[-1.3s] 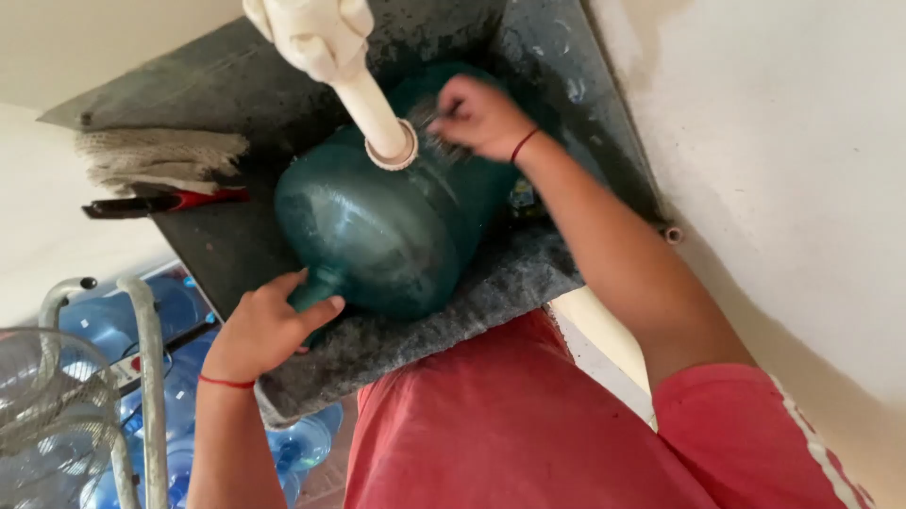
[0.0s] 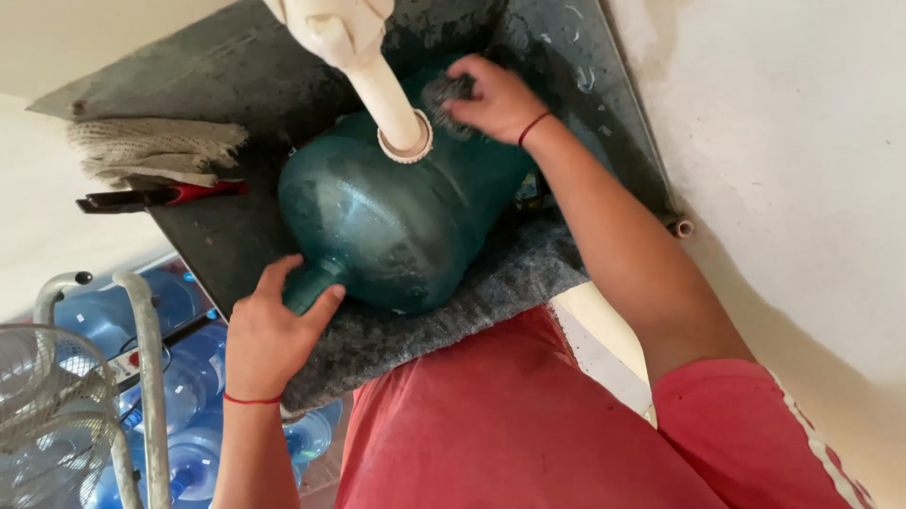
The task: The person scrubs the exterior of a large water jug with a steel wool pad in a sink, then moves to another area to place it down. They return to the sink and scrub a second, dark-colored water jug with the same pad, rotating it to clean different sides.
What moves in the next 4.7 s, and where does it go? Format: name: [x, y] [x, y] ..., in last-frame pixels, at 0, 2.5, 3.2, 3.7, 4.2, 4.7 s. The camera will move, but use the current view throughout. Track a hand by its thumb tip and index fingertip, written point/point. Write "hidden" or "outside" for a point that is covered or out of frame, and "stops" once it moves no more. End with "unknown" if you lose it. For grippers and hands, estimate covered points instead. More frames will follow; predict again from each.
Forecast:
green translucent water jug: [399, 198] [220, 471] [193, 441] [174, 420] stops
steel wool pad: [450, 102] hidden [371, 212] outside [355, 423] [279, 268]
right hand: [445, 107]/[451, 80] [510, 413]/[487, 369] [386, 231]/[381, 188] outside [406, 416]/[373, 425] [344, 273]/[278, 250]

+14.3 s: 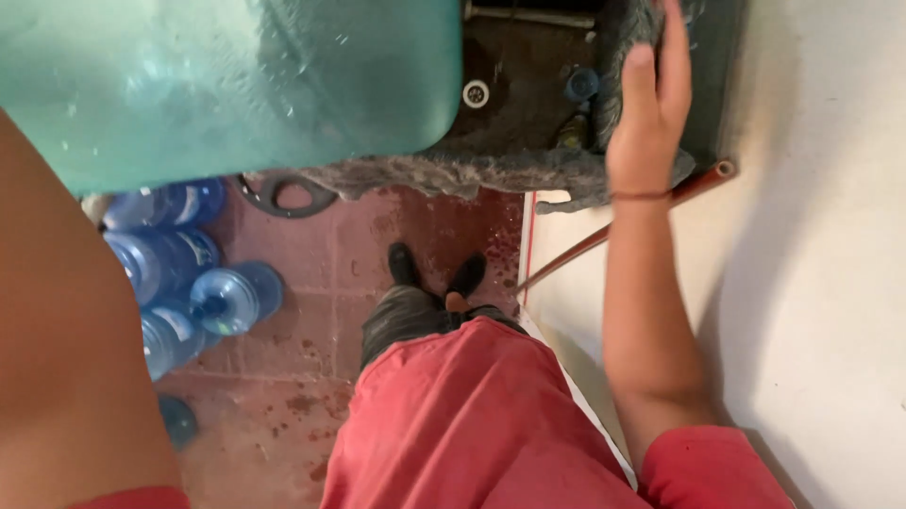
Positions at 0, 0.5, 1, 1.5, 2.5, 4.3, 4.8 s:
green translucent water jug: hidden [262, 101] [279, 111] [380, 296] outside outside outside
right hand: [630, 52]/[665, 4] [390, 125]/[457, 21] [507, 205]/[509, 119] [525, 404]/[513, 357] outside outside outside

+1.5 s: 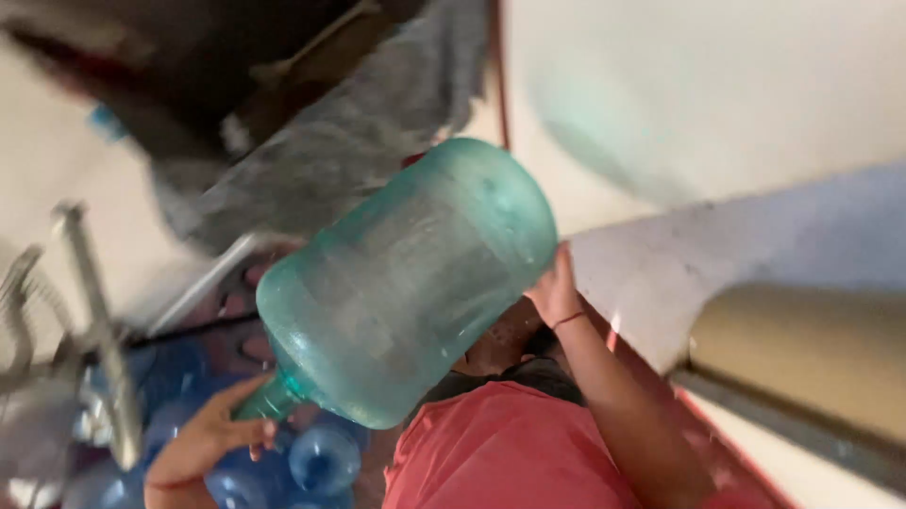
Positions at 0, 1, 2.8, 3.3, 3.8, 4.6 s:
green translucent water jug: [403, 283] [864, 229] outside outside outside hidden
left hand: [275, 425]/[286, 386] [837, 276]/[819, 277] unknown
right hand: [564, 242]/[530, 232] [860, 276]/[798, 292] outside outside outside [827, 106]/[805, 110]

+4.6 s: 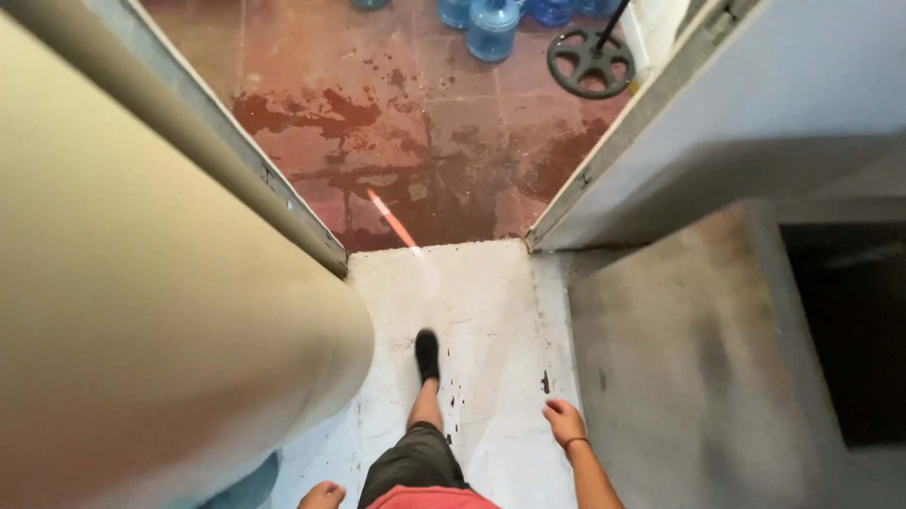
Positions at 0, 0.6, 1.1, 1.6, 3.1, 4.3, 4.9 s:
dark blue-grey water jug: [369, 3] [369, 3] [369, 3] [369, 3] outside [498, 29] outside
left hand: [347, 484]/[342, 492] [408, 130]/[409, 138] [388, 166]/[388, 181] outside outside outside unknown
right hand: [544, 409]/[547, 399] [563, 312]/[566, 315] [534, 64]/[537, 66] [507, 27]/[511, 33] outside outside outside

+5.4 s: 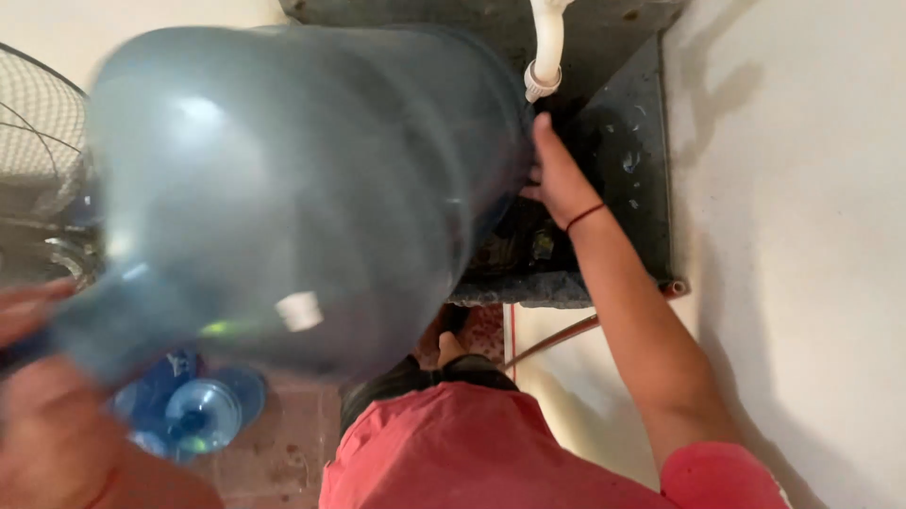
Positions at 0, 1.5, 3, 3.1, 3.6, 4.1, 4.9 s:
steel wool pad: hidden [540, 118] [492, 193] [510, 159] [516, 152] [519, 170] [518, 165]
dark blue-grey water jug: [297, 198] [424, 135] [402, 138] [413, 139] [412, 124] [404, 125] [386, 131]
left hand: [200, 293]/[170, 246] [411, 120]/[399, 112] [436, 111]/[400, 82] [445, 135]/[424, 95] [456, 102]/[424, 79] [463, 107]/[426, 76] [472, 125]/[440, 87]
right hand: [540, 119]/[526, 123] [521, 140]/[539, 108] [477, 195]/[486, 174] [495, 164]/[507, 154] [501, 153]/[521, 129] [516, 171]/[503, 156] [507, 171]/[506, 166]

